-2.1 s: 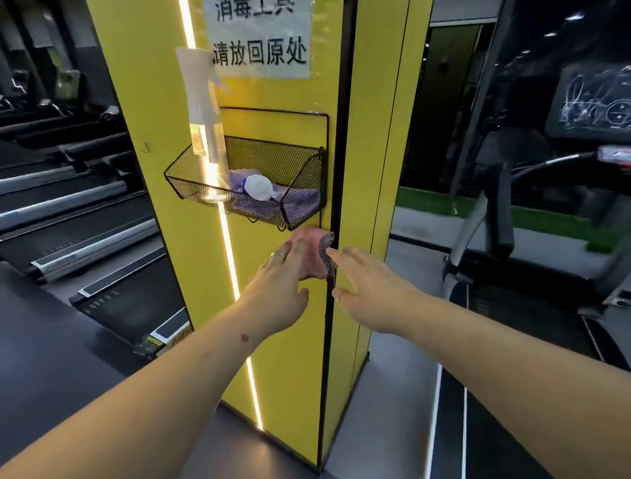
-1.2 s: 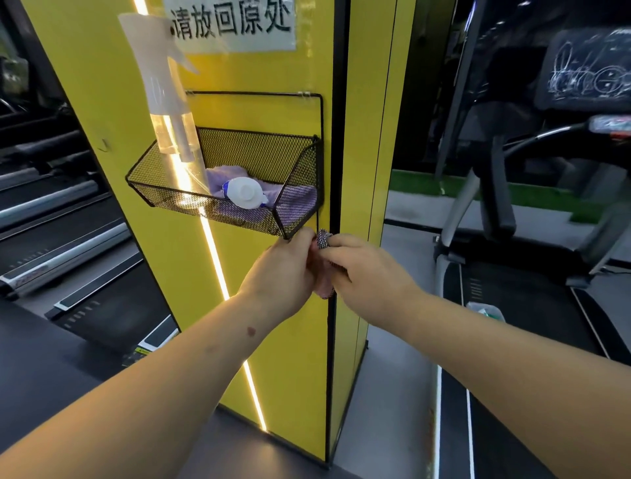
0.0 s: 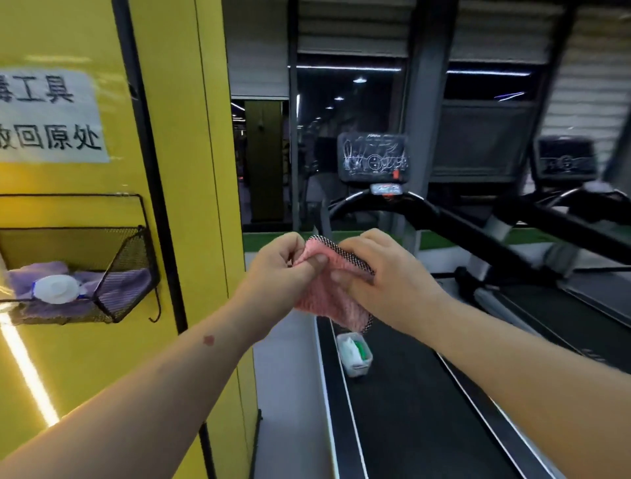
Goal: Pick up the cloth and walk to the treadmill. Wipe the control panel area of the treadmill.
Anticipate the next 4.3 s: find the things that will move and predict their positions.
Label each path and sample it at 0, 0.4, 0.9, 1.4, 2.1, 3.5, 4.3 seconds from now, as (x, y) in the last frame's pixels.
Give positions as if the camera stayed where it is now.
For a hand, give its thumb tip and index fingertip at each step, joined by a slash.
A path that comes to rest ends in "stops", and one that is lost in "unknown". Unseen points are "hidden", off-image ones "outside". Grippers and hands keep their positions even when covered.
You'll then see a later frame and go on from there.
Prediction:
pink cloth with black-and-white trim: (333, 286) (406, 274) (553, 264) (567, 256) (498, 218) (437, 159) (412, 165)
left hand: (323, 258)/(302, 268) (411, 257)/(418, 238) (548, 244)/(547, 241) (558, 227)/(555, 235) (489, 199)/(489, 197) (427, 152)/(428, 149) (404, 158)/(404, 153)
right hand: (334, 274)/(335, 249) (423, 261)/(405, 241) (573, 240)/(562, 238) (587, 232)/(576, 243) (512, 201)/(503, 200) (446, 151)/(441, 148) (417, 158)/(415, 160)

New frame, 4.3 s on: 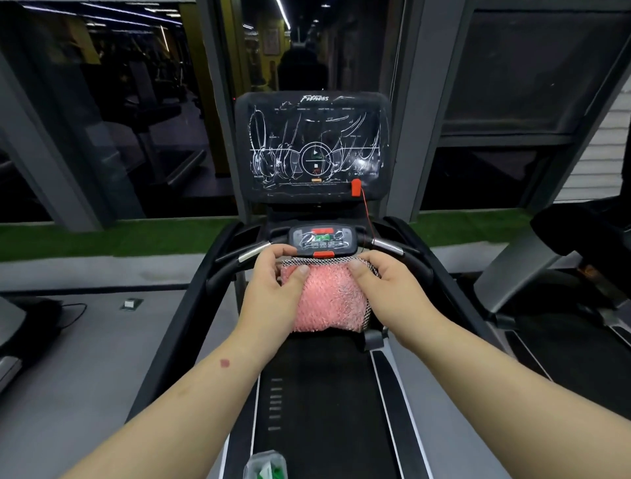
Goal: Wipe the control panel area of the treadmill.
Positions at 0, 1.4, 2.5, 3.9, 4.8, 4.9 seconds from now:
pink cloth with black-and-white trim: (326, 295) (358, 235) (313, 237) (311, 237) (306, 242) (308, 245)
left hand: (304, 265)/(301, 251) (295, 242)/(300, 227) (299, 254)/(291, 218) (298, 255)/(291, 218) (274, 253)/(282, 225) (274, 254)/(282, 224)
right hand: (350, 260)/(343, 267) (358, 235)/(354, 219) (322, 240)/(313, 230) (322, 240)/(308, 233) (322, 249)/(304, 243) (323, 250)/(306, 244)

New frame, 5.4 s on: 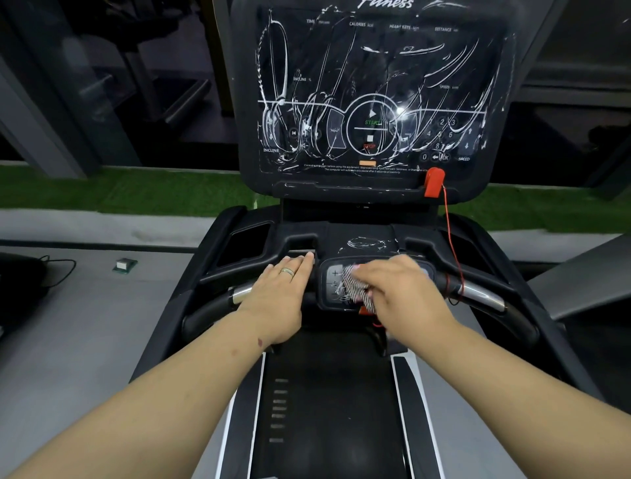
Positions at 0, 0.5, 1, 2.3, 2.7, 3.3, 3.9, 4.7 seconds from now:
pink cloth with black-and-white trim: (357, 286) (362, 279) (355, 279) (343, 283) (341, 284) (345, 282) (337, 300) (338, 277)
right hand: (383, 295)/(355, 278) (386, 285)/(363, 269) (375, 282)/(363, 269) (359, 288)/(347, 282) (357, 289)/(342, 274) (363, 284)/(346, 275) (351, 303)/(332, 298) (354, 277)/(336, 266)

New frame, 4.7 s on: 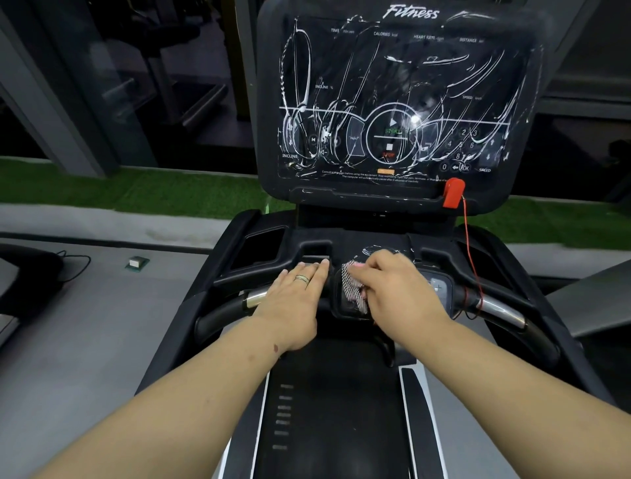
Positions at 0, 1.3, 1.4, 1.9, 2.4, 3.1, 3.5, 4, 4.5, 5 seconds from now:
pink cloth with black-and-white trim: (354, 285) (367, 296) (361, 313) (353, 316) (363, 297) (369, 295) (372, 294) (374, 321) (383, 317) (381, 321)
left hand: (308, 307)/(323, 255) (309, 310)/(323, 255) (309, 310)/(323, 256) (309, 310)/(323, 255) (310, 312)/(323, 256) (335, 330)/(327, 259) (342, 316)/(331, 258) stops
right hand: (370, 286)/(353, 274) (381, 293)/(362, 280) (365, 305)/(351, 304) (364, 313)/(343, 307) (377, 292)/(359, 289) (386, 299)/(363, 286) (389, 304)/(366, 281) (379, 314)/(364, 309) (392, 319)/(376, 315) (385, 316)/(373, 316)

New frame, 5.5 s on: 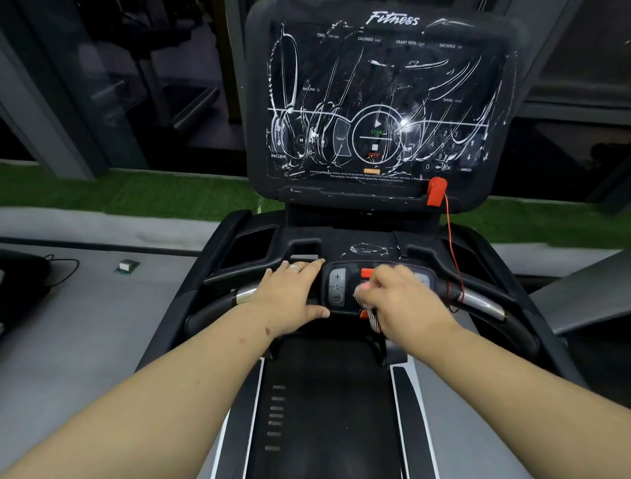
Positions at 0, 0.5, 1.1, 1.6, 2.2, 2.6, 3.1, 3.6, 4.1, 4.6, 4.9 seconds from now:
pink cloth with black-and-white trim: (367, 305) (378, 295) (399, 291) (389, 306) (398, 296) (400, 303) (389, 317) (394, 319) (410, 312) (411, 291) (404, 307)
left hand: (329, 311)/(321, 254) (339, 315)/(338, 246) (357, 311)/(362, 241) stops
right hand: (379, 305)/(360, 296) (398, 300)/(375, 280) (417, 293)/(399, 276) (405, 308)/(382, 292) (413, 296)/(392, 282) (417, 301)/(394, 287) (393, 320)/(377, 308) (400, 321)/(381, 315) (424, 307)/(397, 301) (433, 289)/(410, 275) (419, 303)/(398, 293)

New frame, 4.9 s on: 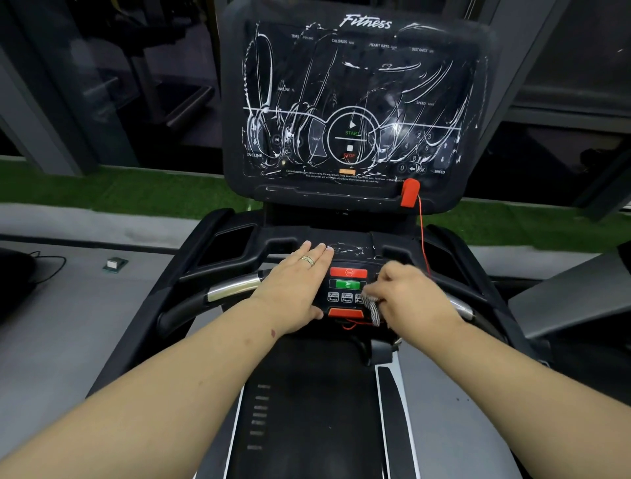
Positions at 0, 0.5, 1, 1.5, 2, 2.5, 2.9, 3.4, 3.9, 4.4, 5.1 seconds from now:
pink cloth with black-and-white trim: (372, 305) (378, 291) (372, 298) (367, 315) (372, 316) (357, 321) (357, 314) (378, 314) (393, 288) (383, 306) (391, 321)
left hand: (324, 310)/(329, 241) (325, 309)/(333, 241) (320, 297)/(357, 248) (321, 303)/(357, 249) (319, 309)/(352, 248) (320, 309)/(352, 249) stops
right hand: (386, 301)/(366, 291) (393, 290)/(379, 275) (382, 302)/(372, 287) (374, 306)/(355, 296) (381, 307)/(361, 301) (368, 311)/(354, 310) (366, 302)/(352, 300) (386, 312)/(374, 299) (401, 281)/(389, 265) (392, 298)/(377, 284) (398, 313)/(384, 302)

